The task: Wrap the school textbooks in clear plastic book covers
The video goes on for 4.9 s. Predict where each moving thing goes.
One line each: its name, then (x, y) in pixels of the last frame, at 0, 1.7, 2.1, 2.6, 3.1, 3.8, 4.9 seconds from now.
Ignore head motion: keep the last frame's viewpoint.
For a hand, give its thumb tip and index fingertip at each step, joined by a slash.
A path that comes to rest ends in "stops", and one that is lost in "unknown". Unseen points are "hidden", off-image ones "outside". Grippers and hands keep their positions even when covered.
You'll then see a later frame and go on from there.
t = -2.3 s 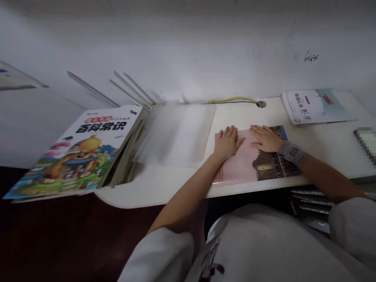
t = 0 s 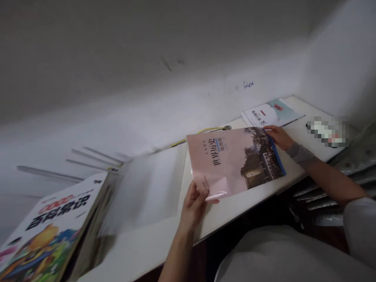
pink history textbook: (235, 161) (271, 115) stops
clear plastic book cover: hidden hidden (153, 189) (148, 197) (177, 182) (210, 190) (205, 195)
right hand: (265, 130)/(262, 129) (284, 129)/(283, 128) (269, 132)/(272, 135) (229, 170)/(229, 169) (203, 216)/(206, 192) (249, 196)/(245, 187) (239, 214)/(233, 200)

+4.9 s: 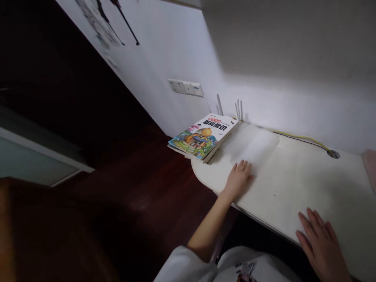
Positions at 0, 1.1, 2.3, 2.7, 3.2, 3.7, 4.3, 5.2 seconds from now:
white encyclopedia book with pumpkin house cover: (204, 136) (203, 91) (263, 177) (265, 177) (267, 178) (267, 179) (275, 176) (286, 177)
clear plastic book cover: (279, 188) (268, 182) (268, 182) (268, 182) (268, 182) (268, 182) (268, 182) (320, 193)
left hand: (253, 175)/(251, 165) (188, 92)/(187, 88) (251, 164)/(252, 162) (245, 166)/(243, 165) (247, 173)/(246, 169) (248, 171)/(247, 170) (294, 208)/(310, 195) (310, 236)/(313, 203)
right hand: (298, 236)/(298, 217) (295, 229)/(297, 213) (298, 227)/(296, 212) (299, 229)/(297, 213) (298, 230)/(297, 214) (298, 229)/(297, 214) (297, 223)/(294, 210) (312, 219)/(305, 223)

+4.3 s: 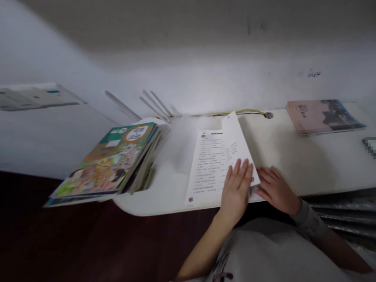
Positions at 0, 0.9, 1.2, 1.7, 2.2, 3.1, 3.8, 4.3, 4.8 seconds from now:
white encyclopedia book with pumpkin house cover: (219, 164) (228, 161) (222, 162) (220, 164) (219, 162) (237, 161) (241, 161) stops
clear plastic book cover: (253, 157) (264, 157) (253, 160) (251, 162) (249, 158) (231, 164) (235, 163) stops
left hand: (248, 182)/(253, 165) (263, 199)/(255, 172) (248, 198)/(240, 175) (244, 202)/(239, 178) (233, 211)/(228, 206) (276, 184)/(282, 173) (285, 185)/(290, 174) (284, 183)/(287, 174) (285, 187)/(288, 177)
right hand: (257, 190)/(253, 180) (261, 184)/(259, 190) (249, 186)/(250, 195) (246, 188)/(248, 196) (246, 183)/(249, 189) (290, 175)/(285, 164) (294, 174)/(288, 163) (298, 174)/(290, 166) (295, 174)/(290, 163)

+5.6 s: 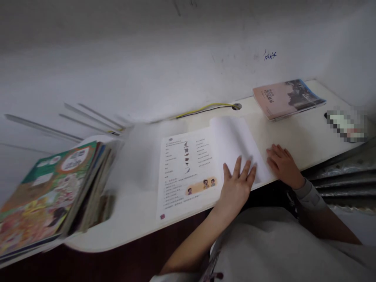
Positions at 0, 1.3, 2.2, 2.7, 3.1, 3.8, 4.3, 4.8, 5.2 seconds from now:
white encyclopedia book with pumpkin house cover: (213, 164) (218, 162) (222, 159) (224, 160) (225, 158) (227, 159) (228, 161) (229, 160) (212, 160)
clear plastic book cover: (206, 168) (208, 167) (208, 166) (209, 166) (207, 166) (198, 169) stops
left hand: (247, 181)/(255, 168) (245, 179)/(252, 166) (251, 178)/(259, 165) (246, 178)/(254, 165) (252, 184)/(258, 165) (187, 177)/(174, 165) (176, 174)/(175, 166) (172, 174)/(175, 172) (175, 160)/(176, 164)
right hand: (269, 161)/(266, 152) (268, 157)/(268, 145) (268, 158)/(268, 146) (268, 158)/(269, 145) (267, 157)/(267, 145) (248, 159)/(247, 146) (245, 162)/(240, 152) (237, 176)/(232, 162) (230, 174)/(223, 159)

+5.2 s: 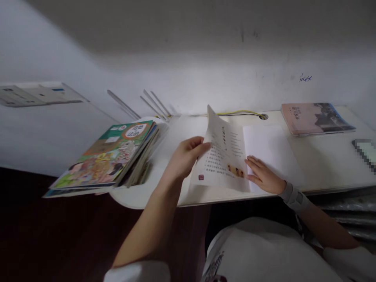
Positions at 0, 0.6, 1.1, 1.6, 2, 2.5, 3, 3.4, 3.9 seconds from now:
white encyclopedia book with pumpkin house cover: (238, 157) (269, 159) (268, 160) (271, 158) (271, 156) (270, 158) (260, 155) (258, 158) (257, 159)
clear plastic book cover: (235, 166) (235, 166) (235, 166) (235, 166) (235, 166) (235, 166) (204, 158) (197, 159) (196, 161)
left hand: (214, 147)/(212, 151) (249, 162)/(249, 153) (251, 172)/(245, 160) (252, 171)/(246, 158) (264, 156)/(266, 171) (245, 170)/(246, 161) (226, 174)/(214, 160) (215, 172)/(218, 162) (224, 175)/(219, 164)
right hand: (249, 174)/(244, 159) (298, 150)/(289, 151) (294, 159)/(291, 155) (303, 157)/(292, 147) (266, 174)/(265, 151) (257, 170)/(255, 148) (236, 171)/(233, 157) (228, 171)/(224, 159) (229, 144)/(226, 134)

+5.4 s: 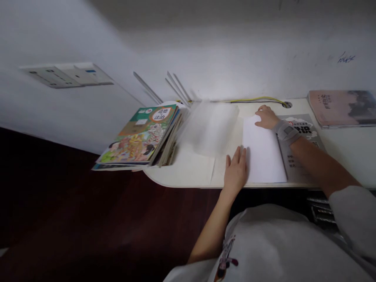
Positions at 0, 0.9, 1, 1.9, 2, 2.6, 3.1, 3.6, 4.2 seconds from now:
clear plastic book cover: (233, 147) (231, 152) (231, 153) (231, 153) (231, 151) (228, 151) (227, 150) (220, 150) (220, 148)
left hand: (243, 163)/(245, 150) (246, 134)/(238, 125) (245, 134)/(238, 124) (244, 135)/(238, 124) (244, 135)/(239, 124) (242, 133)/(240, 123) (228, 167)/(230, 156) (210, 180)/(215, 173) (214, 187)/(226, 173)
right hand: (256, 123)/(256, 117) (247, 138)/(246, 127) (247, 139)/(246, 127) (248, 143)/(245, 132) (252, 166)/(245, 153) (255, 187)/(246, 174) (256, 195)/(245, 179) stops

